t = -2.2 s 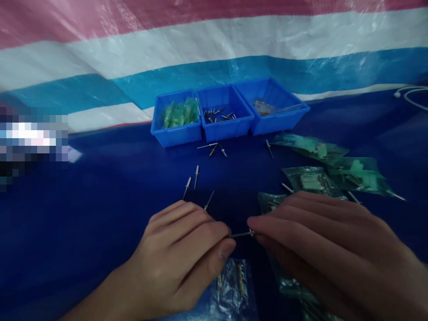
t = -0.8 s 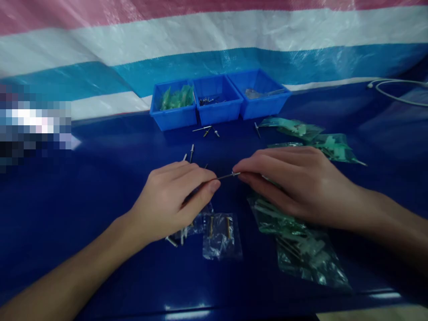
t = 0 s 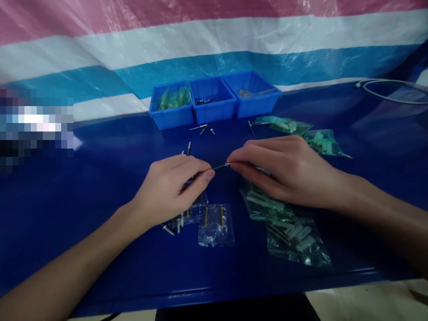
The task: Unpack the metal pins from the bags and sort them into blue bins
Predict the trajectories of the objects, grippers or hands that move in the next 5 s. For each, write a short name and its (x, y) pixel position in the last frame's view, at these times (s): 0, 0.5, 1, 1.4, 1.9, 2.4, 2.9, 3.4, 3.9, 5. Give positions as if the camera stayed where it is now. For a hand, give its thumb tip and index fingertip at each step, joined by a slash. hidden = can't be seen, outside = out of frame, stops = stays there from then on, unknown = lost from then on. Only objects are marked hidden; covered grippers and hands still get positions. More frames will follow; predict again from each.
silver metal pin with collar: (221, 166) (224, 160) (222, 158) (214, 161) (217, 165) (214, 168) (215, 168) (216, 169) (216, 168) hidden
left hand: (212, 172)/(213, 177) (211, 165)/(214, 170) (206, 156)/(211, 160) (197, 162)/(202, 168) (203, 166)/(205, 173) (202, 168)/(204, 175) (203, 168)/(202, 177) (204, 165)/(204, 179) (203, 162)/(203, 174) (180, 151)/(184, 160)
right hand: (234, 166)/(233, 169) (237, 156)/(244, 168) (231, 155)/(237, 166) (229, 157)/(230, 167) (228, 164)/(231, 172) (227, 158)/(230, 175) (227, 162)/(233, 179) (228, 157)/(238, 180) (227, 160)/(233, 178) (206, 108)/(208, 114)

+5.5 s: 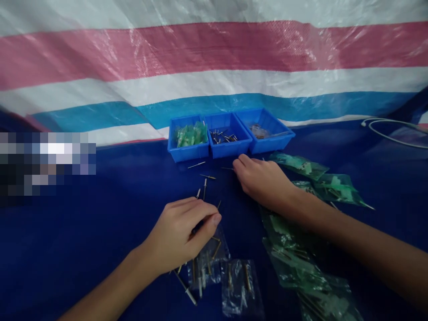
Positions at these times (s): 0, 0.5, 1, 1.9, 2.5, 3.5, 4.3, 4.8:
silver metal pin with collar: (230, 169) (236, 217) (249, 200) (242, 209) (244, 211) (243, 194) (247, 216) (243, 213)
left hand: (217, 213)/(218, 222) (225, 219)/(236, 219) (246, 197)/(251, 193) (237, 204)/(248, 207) (236, 206)/(243, 209) (238, 209)/(243, 211) (245, 217)/(248, 216) (244, 212)/(244, 216)
right hand: (245, 170)/(240, 172) (249, 218)/(243, 225) (263, 203)/(252, 207) (260, 223)/(246, 224) (262, 226)/(242, 226) (262, 220)/(236, 202) (267, 222)/(254, 230) (259, 215)/(249, 216)

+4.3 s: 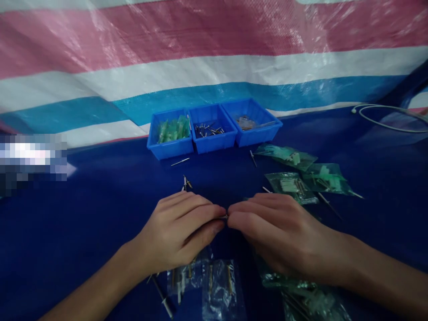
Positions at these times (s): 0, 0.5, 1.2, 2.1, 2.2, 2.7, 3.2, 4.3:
left hand: (221, 219)/(224, 217) (219, 213)/(221, 217) (218, 211)/(218, 220) (217, 215)/(218, 218) (219, 213)/(220, 215) (214, 213)/(218, 215) (216, 213)/(220, 217) (220, 215)/(221, 221)
right hand: (241, 223)/(231, 232) (237, 215)/(228, 216) (234, 219)/(237, 225) (233, 219)/(236, 224) (233, 219)/(236, 224) (232, 219)/(235, 223) (233, 220)/(231, 223) (233, 225)/(233, 228)

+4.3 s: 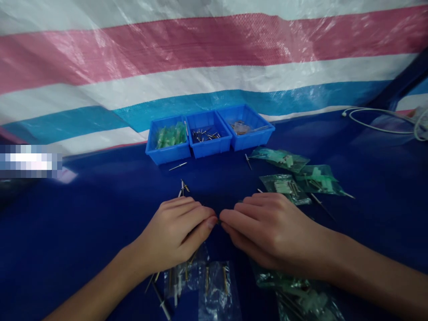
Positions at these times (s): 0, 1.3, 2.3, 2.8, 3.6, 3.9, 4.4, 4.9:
silver metal pin with collar: (219, 220) (218, 213) (216, 210) (219, 180) hidden hidden hidden hidden
left hand: (214, 216)/(216, 223) (212, 215)/(214, 218) (208, 214)/(209, 221) (210, 213)/(211, 219) (209, 218)/(209, 226) (207, 210)/(210, 213) (194, 207)/(210, 211) (197, 205)/(213, 208)
right hand: (226, 226)/(228, 230) (224, 218)/(228, 222) (231, 210)/(232, 218) (237, 183)/(233, 186) (216, 167)/(210, 157) (223, 198)/(216, 194) (223, 200)/(217, 199) (216, 210)/(215, 208)

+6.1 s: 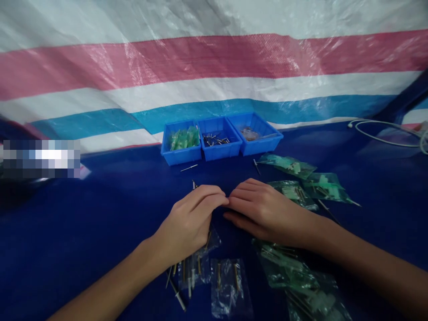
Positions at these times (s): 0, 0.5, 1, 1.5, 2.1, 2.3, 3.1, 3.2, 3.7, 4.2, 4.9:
metal pin with dark shaft: hidden hidden (227, 198) (227, 205) (223, 202) (224, 204) (231, 209) (233, 213) (232, 210) (229, 204) (229, 205)
left hand: (211, 203)/(230, 204) (212, 206)/(233, 209) (220, 203)/(226, 200) (227, 208)/(230, 206) (223, 205)/(229, 200) (225, 206)/(230, 202) (228, 209)/(231, 215) (228, 211)/(233, 216) (225, 209)/(232, 207) (224, 205)/(228, 204) (224, 204)/(227, 208)
right hand: (226, 215)/(228, 214) (229, 204)/(233, 212) (231, 200)/(230, 204) (230, 207)/(232, 210) (235, 203)/(235, 206) (235, 204)/(235, 206) (235, 207)/(242, 211) (240, 202)/(244, 205) (237, 202)/(239, 206) (235, 208)/(243, 217) (237, 204)/(244, 213)

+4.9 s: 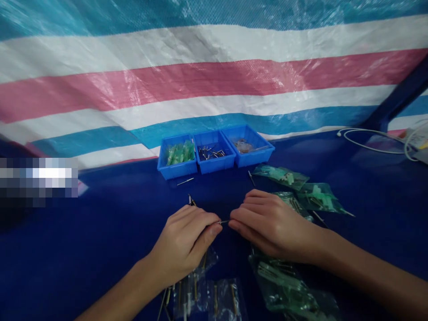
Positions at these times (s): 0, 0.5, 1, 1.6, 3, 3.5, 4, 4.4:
metal pin with dark shaft: (224, 222) (226, 185) hidden hidden hidden hidden hidden hidden
long thin silver pin: (185, 181) (185, 181) (185, 181) (186, 181) (215, 206) (215, 217) (220, 214) (223, 212)
left hand: (218, 223)/(222, 226) (210, 220)/(218, 218) (210, 222)/(217, 226) (183, 192)/(185, 181) (203, 207)/(214, 205) (206, 210)/(213, 211) (215, 218)/(221, 217) (208, 211)/(217, 210)
right hand: (231, 222)/(240, 230) (236, 187)/(237, 195) (228, 160)/(227, 158) (229, 202)/(220, 204) (220, 220)/(218, 226) (218, 220)/(219, 227) (215, 237)/(225, 238) (222, 215)/(224, 220)

